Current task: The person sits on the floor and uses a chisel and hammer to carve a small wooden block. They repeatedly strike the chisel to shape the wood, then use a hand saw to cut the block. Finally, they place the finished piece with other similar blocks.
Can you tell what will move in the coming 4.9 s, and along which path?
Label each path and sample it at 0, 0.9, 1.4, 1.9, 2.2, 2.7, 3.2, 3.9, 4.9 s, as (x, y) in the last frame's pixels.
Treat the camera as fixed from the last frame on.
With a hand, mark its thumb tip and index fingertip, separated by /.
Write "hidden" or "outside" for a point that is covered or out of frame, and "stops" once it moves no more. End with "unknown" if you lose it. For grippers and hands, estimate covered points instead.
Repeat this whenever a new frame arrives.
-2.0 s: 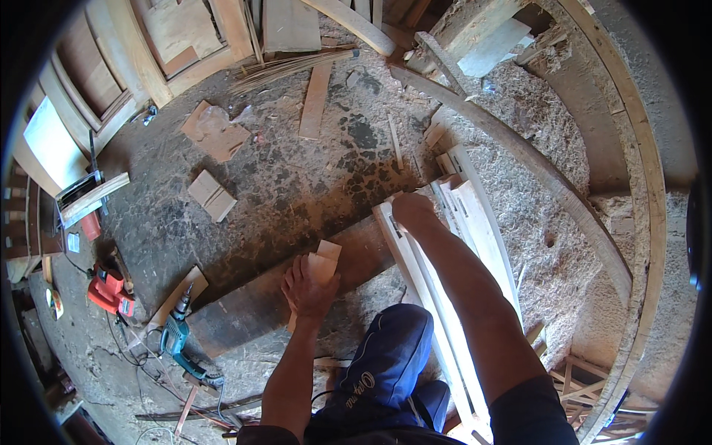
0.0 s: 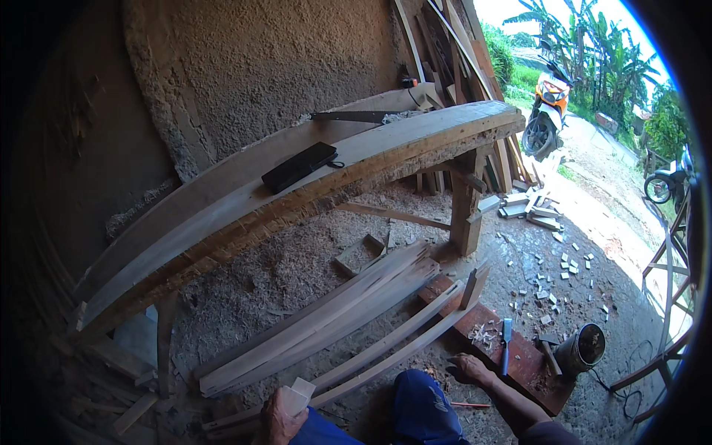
small wooden block with tenons: (289, 405) (281, 416) (276, 422) outside outside outside stops
hand saw: (365, 116) (378, 125) (375, 86) (296, 233) (240, 374) (259, 442) outside outside outside
left hand: (305, 412)/(284, 390) (288, 408)/(266, 396) (289, 421)/(263, 410) outside outside outside outside stops
right hand: (449, 364)/(449, 357) (432, 131)/(434, 127) (419, 96)/(429, 96) unknown

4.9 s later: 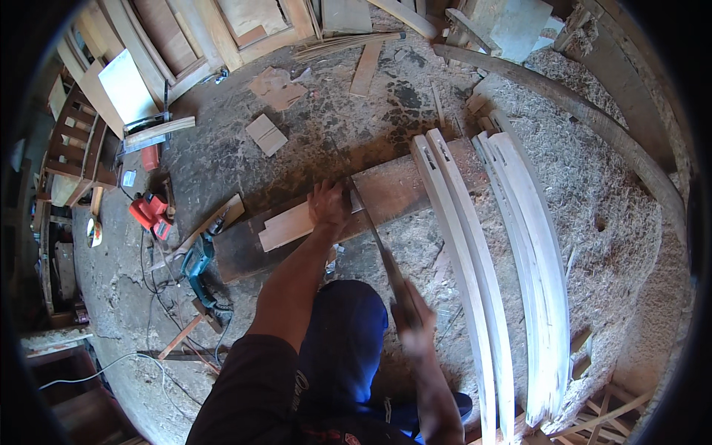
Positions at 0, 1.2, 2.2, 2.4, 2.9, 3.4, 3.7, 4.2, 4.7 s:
small wooden block with tenons: (305, 219) (305, 218) (304, 217) (305, 218) (307, 218) (305, 218) (323, 221) (317, 277) (317, 277)
hand saw: (376, 236) (392, 274) (392, 274) (374, 230) (375, 234) (377, 230) (394, 240) (399, 203) (399, 203)
left hand: (345, 194)/(344, 187) (343, 197)/(345, 189) (345, 200)/(345, 186) (345, 194)/(343, 189) (345, 196)/(343, 187) (344, 196)/(342, 188) (343, 184)/(333, 172) (327, 201)/(319, 171) (472, 373)/(500, 366)
right hand: (397, 313)/(408, 289) (412, 346)/(420, 325) (415, 347)/(423, 327) (398, 303)/(406, 280) (398, 307)/(407, 284) (398, 305)/(410, 283) (410, 307)/(422, 291) (436, 377)/(451, 368) (513, 397)/(526, 397)

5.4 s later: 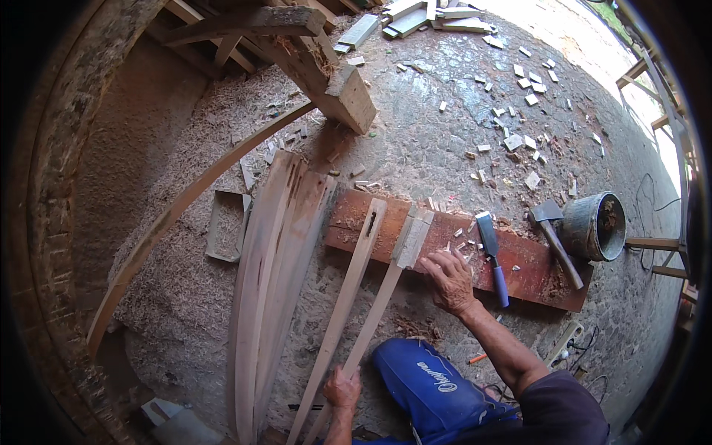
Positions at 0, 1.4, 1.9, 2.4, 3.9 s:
long mortised wooden rail with end block: (358, 350) (323, 420) (313, 430) (324, 418) (323, 430)
left hand: (358, 370)/(344, 370) (352, 398)/(328, 393) outside outside outside
right hand: (426, 280)/(423, 265) (437, 224)/(436, 211) (333, 405)/(309, 411) (341, 396)/(323, 397) (339, 406)/(317, 404)

